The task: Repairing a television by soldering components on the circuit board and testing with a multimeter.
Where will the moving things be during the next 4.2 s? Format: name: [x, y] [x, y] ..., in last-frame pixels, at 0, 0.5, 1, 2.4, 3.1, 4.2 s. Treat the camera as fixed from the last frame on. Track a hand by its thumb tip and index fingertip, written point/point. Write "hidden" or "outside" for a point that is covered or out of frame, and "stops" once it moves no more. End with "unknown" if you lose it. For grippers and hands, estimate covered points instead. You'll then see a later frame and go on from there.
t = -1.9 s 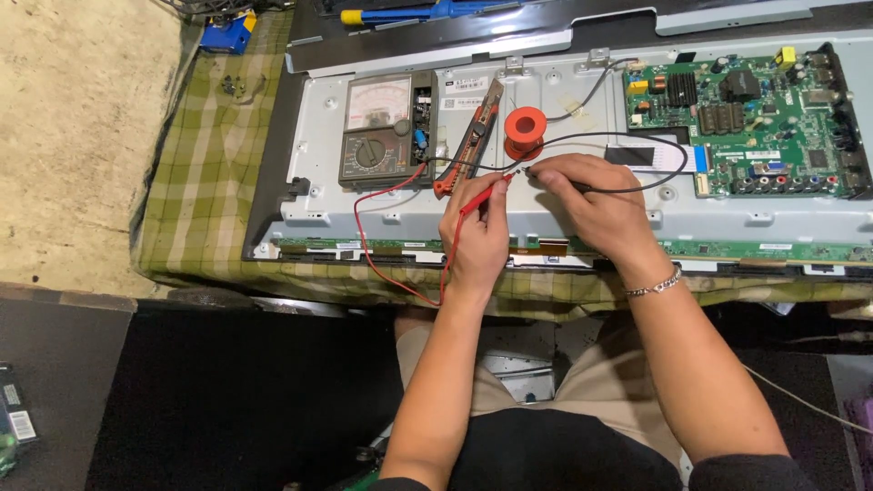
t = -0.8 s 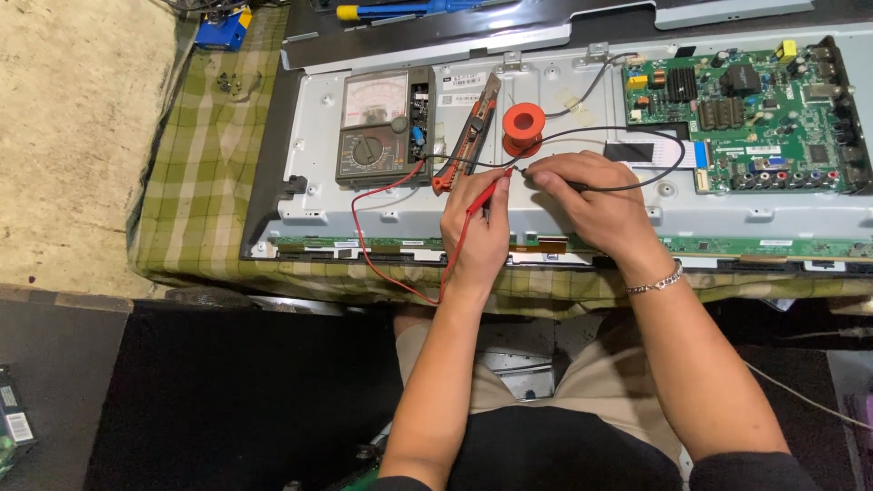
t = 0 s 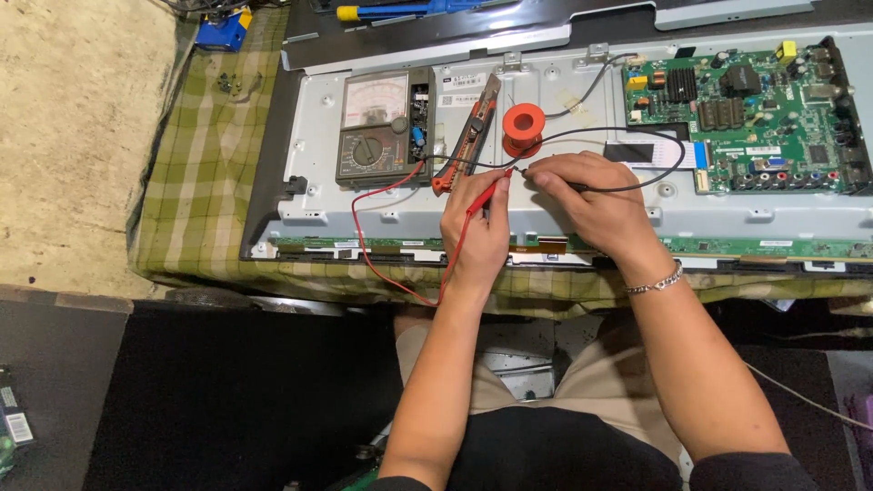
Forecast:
red multimeter probe: [486, 194] [486, 194] [485, 194] [366, 211] [380, 218] [443, 113]
black multimeter probe: [562, 183] [562, 183] [564, 181] [530, 165] [543, 165] [666, 173]
left hand: [503, 179]/[506, 173] [504, 180]/[507, 174] [502, 179]/[504, 174] [378, 197]/[380, 187] [394, 204]/[396, 193] [460, 121]/[466, 125]
right hand: [535, 173]/[528, 175] [535, 172]/[527, 175] [547, 166]/[531, 173] [525, 163]/[515, 161] [539, 172]/[533, 165] [671, 81]/[681, 92]

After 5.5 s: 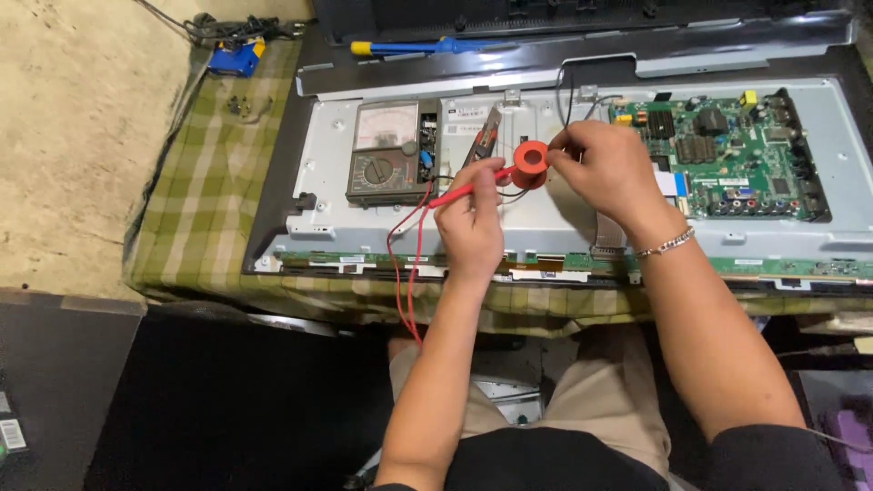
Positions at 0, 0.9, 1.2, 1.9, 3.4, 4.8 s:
red multimeter probe: [468, 188] [515, 181] [516, 176] stops
black multimeter probe: [574, 147] [612, 129] [594, 125] [604, 131] stops
orange solder wire spool: [531, 162] [534, 152] [539, 146] stops
left hand: [485, 170]/[503, 163] [537, 167]/[531, 154] [540, 164]/[535, 153] [546, 171]/[543, 157] stops
right hand: [555, 153]/[558, 147] [681, 78]/[592, 105] [568, 129]/[569, 112] [571, 135]/[567, 133] stops

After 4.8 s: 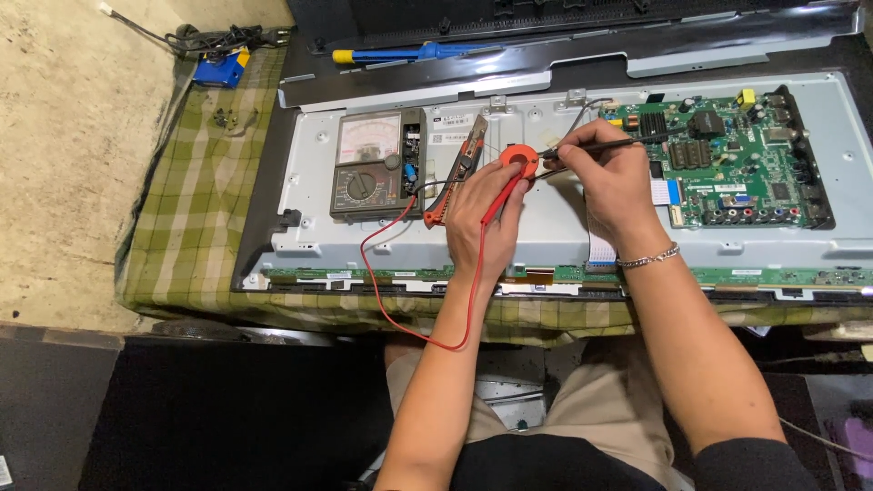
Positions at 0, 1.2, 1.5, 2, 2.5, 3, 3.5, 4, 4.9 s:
red multimeter probe: [503, 195] [499, 195] [499, 195] [500, 196] [501, 197] [472, 212] [517, 297] stops
black multimeter probe: [593, 146] [591, 148] [589, 148] [589, 150] [592, 149] [683, 147] [625, 296] stops
left hand: [527, 184]/[522, 168] [524, 184]/[519, 170] [524, 185]/[519, 171] [525, 185]/[520, 171] [527, 186]/[522, 173] [498, 203]/[492, 187] [545, 284]/[540, 275] stops
right hand: [559, 149]/[554, 149] [555, 151]/[551, 148] [553, 153]/[550, 150] [552, 152]/[550, 151] [552, 153]/[548, 151] [645, 149]/[640, 139] [595, 284]/[593, 277] stops

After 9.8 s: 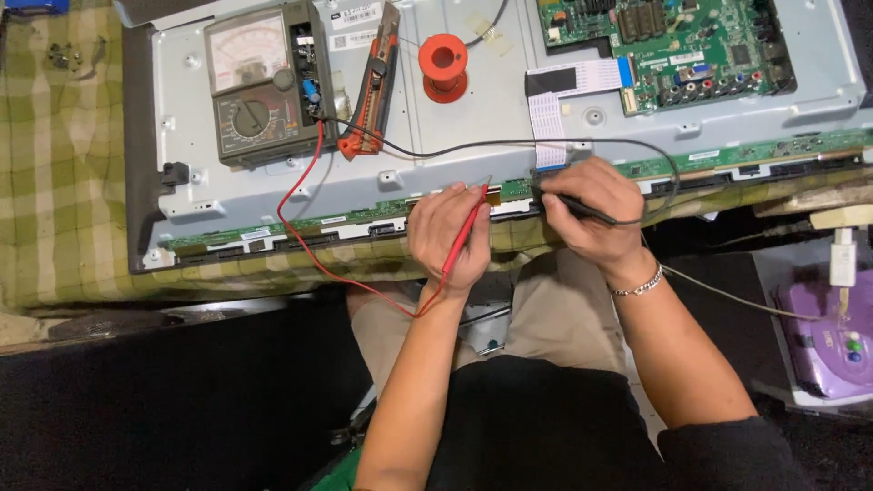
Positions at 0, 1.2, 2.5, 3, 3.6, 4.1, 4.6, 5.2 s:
red multimeter probe: [465, 229] [465, 228] [465, 229] [466, 229] [467, 233] [481, 239] [550, 242] [550, 239]
black multimeter probe: [580, 207] [577, 204] [581, 207] [581, 205] [632, 184] [649, 193] stops
left hand: [488, 204]/[481, 193] [489, 203]/[482, 191] [489, 202]/[483, 192] [491, 202]/[483, 193] [491, 205]/[484, 194] [503, 209]/[498, 198] [573, 210]/[580, 193] [573, 209]/[578, 194]
right hand: [539, 190]/[539, 188] [542, 187]/[539, 185] [541, 190]/[541, 189] [540, 188]/[541, 186] [594, 169]/[587, 167] [617, 183]/[619, 175] stops

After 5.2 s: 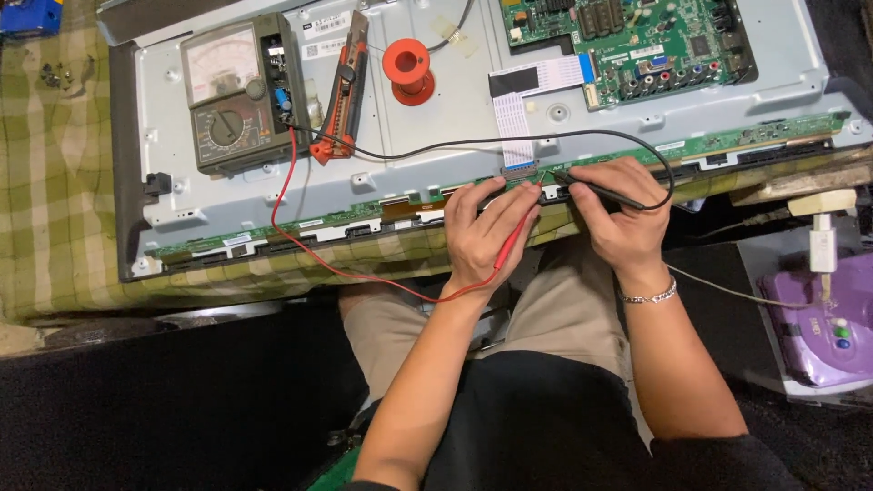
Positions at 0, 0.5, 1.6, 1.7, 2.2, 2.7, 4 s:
red multimeter probe: [513, 235] [501, 247] [481, 255] [483, 255] [491, 289] [431, 320] hidden
black multimeter probe: [606, 192] [606, 200] [599, 202] [602, 202] [552, 273] [531, 270] hidden
left hand: [535, 204]/[537, 189] [523, 216]/[524, 200] [500, 222]/[499, 207] [503, 224]/[502, 208] [511, 281]/[513, 261] [466, 314]/[443, 298] [464, 247]/[453, 227]
right hand: [574, 176]/[572, 171] [570, 186]/[567, 183] [568, 192]/[569, 182] [569, 193]/[569, 182] [544, 275]/[550, 280] [543, 279]/[550, 261] [755, 174]/[735, 160]

